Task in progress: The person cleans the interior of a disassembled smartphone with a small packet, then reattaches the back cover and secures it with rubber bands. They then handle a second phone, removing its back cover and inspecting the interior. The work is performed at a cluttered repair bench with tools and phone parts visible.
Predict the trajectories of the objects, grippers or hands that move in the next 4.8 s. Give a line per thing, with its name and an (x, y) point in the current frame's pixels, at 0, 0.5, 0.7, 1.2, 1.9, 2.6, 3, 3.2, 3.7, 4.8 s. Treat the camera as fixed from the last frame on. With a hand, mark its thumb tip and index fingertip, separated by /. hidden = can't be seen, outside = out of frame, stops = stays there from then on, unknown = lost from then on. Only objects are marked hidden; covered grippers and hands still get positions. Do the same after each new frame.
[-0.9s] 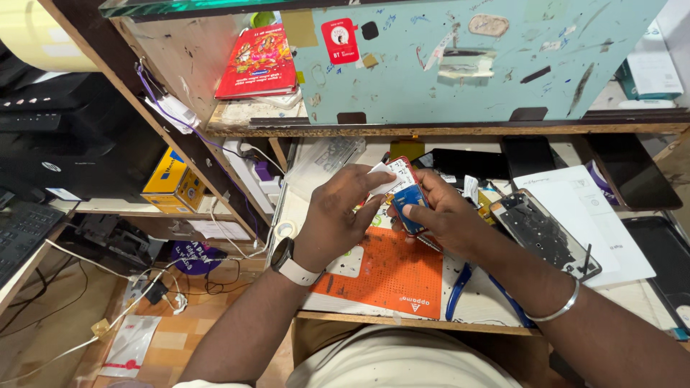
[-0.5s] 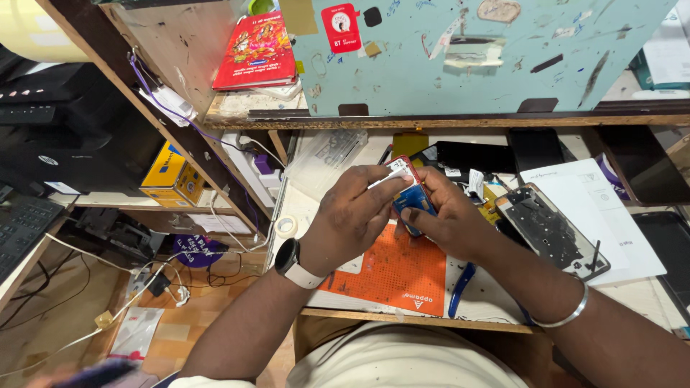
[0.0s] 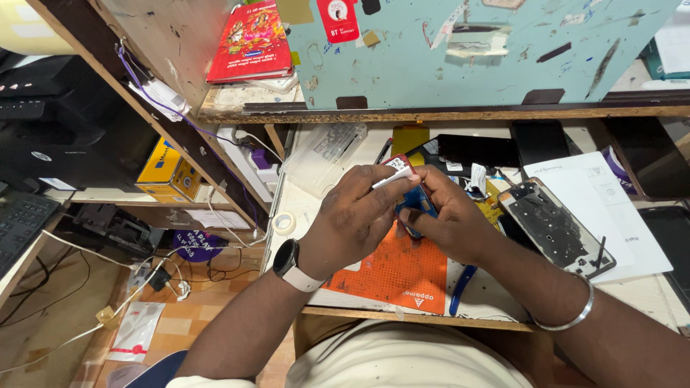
left hand: (391, 206)/(413, 177) (389, 207)/(413, 175) (390, 207)/(413, 176) (394, 207)/(414, 174) (397, 204)/(409, 170) (396, 206)/(405, 170) (396, 206)/(402, 169) (396, 206)/(404, 171) (397, 210)/(410, 178) (392, 208)/(381, 141)

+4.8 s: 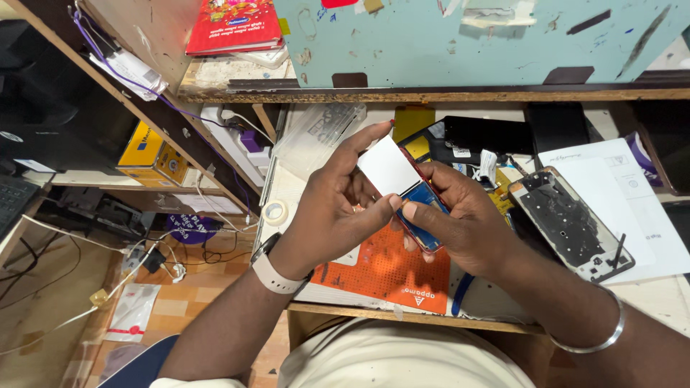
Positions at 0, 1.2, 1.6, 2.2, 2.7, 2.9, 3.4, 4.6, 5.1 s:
left hand: (395, 202)/(384, 124) (399, 200)/(386, 118) (402, 201)/(384, 117) (403, 211)/(386, 136) stops
right hand: (407, 206)/(394, 182) (413, 220)/(404, 184) (414, 220)/(403, 182) (423, 227)/(412, 178) (424, 227)/(411, 180) (424, 226)/(410, 181) (423, 224)/(409, 179) (422, 223)/(409, 185) (420, 221)/(409, 189)

